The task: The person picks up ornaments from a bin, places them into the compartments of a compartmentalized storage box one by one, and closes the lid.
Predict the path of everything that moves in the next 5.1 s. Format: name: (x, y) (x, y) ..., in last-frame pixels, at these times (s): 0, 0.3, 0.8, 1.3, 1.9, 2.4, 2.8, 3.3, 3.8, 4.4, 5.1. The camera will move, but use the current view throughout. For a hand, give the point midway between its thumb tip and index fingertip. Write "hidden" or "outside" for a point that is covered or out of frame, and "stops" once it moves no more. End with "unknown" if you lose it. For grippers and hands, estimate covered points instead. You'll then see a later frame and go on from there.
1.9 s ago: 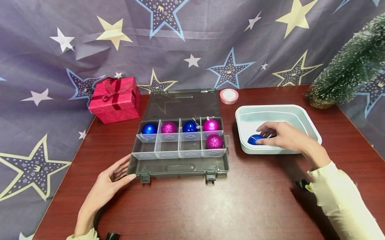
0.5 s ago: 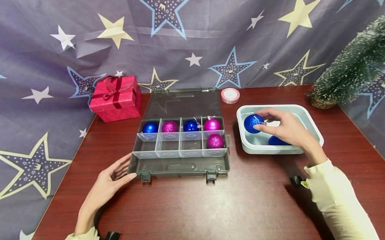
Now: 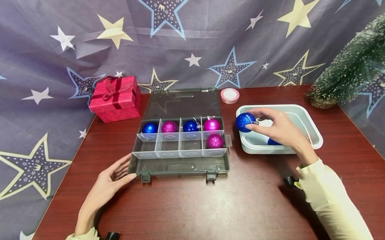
blue glitter ball ornament: (245, 122) (233, 124) (216, 127) (201, 132) (195, 135) (190, 143) stops
right hand: (242, 120) (230, 122) (213, 125) (198, 130) (192, 132) (198, 130) (215, 126) (245, 123) (267, 128) (273, 133) (269, 140)

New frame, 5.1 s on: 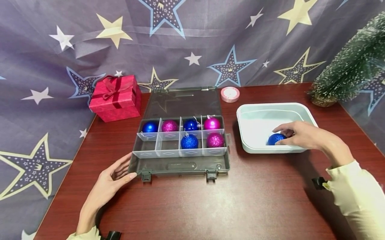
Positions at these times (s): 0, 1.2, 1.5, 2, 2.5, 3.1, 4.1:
blue glitter ball ornament: (277, 140) (258, 122) (252, 118) (234, 119) (212, 122) (191, 123) (169, 138)
right hand: (270, 138) (256, 119) (250, 116) (231, 115) (209, 118) (187, 121) (167, 127)

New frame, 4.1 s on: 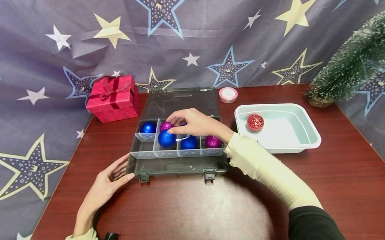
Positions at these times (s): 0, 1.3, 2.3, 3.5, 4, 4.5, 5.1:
red and gold ball ornament: (255, 123) (255, 123) (255, 123) (224, 114) (196, 119) (170, 125) (145, 134)
right hand: (165, 127) (247, 117) (249, 123) (220, 114) (193, 119) (166, 125) (142, 132)

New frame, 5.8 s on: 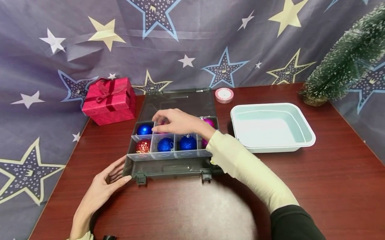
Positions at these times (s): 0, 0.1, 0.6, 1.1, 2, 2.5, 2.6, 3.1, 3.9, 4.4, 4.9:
translucent gray storage box lid: (178, 103) (178, 103) (178, 103) (178, 103) (179, 106) (178, 103) (178, 100) (175, 92) (174, 92) (171, 100) (170, 125)
left hand: (125, 165) (125, 165) (118, 143) (124, 98) (131, 97) (128, 94) (127, 93) (115, 90) unknown
right hand: (151, 126) (155, 123) (189, 98) (206, 83) (207, 88) (209, 85) (208, 83) (212, 75) (218, 77) (219, 90) (218, 118)

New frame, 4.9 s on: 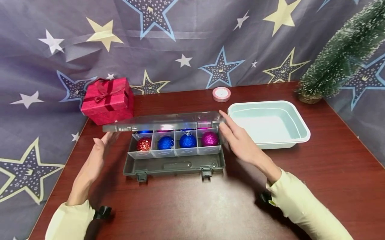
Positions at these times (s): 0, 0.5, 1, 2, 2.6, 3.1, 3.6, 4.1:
translucent gray storage box lid: (167, 123) (172, 135) (175, 142) stops
left hand: (106, 129) (120, 145) (127, 157) (129, 160) (132, 163) (131, 161) stops
right hand: (215, 116) (215, 138) (214, 151) (214, 154) (210, 160) (209, 158) (210, 155) (210, 155)

